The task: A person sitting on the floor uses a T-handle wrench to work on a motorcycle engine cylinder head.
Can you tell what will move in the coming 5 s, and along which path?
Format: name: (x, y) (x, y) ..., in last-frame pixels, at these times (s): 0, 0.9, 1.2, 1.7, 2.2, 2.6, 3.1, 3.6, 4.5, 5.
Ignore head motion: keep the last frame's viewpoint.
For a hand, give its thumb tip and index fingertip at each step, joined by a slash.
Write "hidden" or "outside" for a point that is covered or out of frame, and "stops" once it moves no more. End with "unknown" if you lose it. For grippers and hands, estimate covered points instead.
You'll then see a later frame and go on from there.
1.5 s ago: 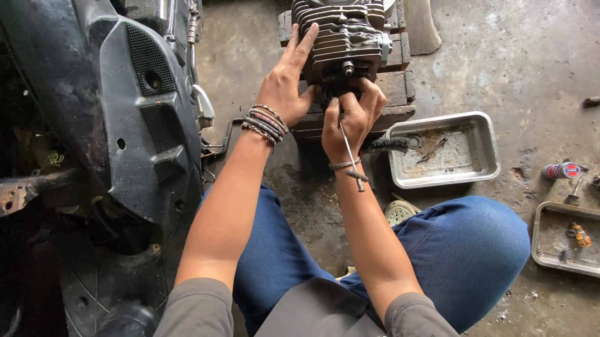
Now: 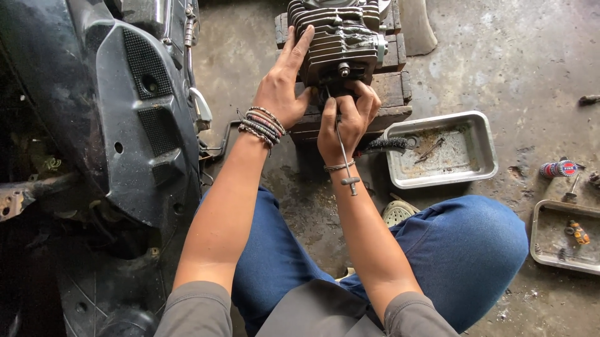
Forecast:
metal T-handle wrench: (341, 145) (367, 145) (369, 145) (374, 144) (366, 143) (365, 142) (368, 146) (371, 146) stops
left hand: (306, 93)/(309, 29) (313, 94)/(307, 26) (315, 83)/(311, 29) (318, 85)/(317, 32) (325, 90)/(308, 35) (326, 90)/(308, 34) (332, 90)/(315, 34) stops
right hand: (329, 102)/(329, 109) (361, 107)/(354, 117) (361, 107)/(354, 120) (367, 106)/(363, 106) (358, 102)/(356, 105) (357, 102)/(352, 107) (361, 101)/(357, 116) (364, 99)/(357, 117) stops

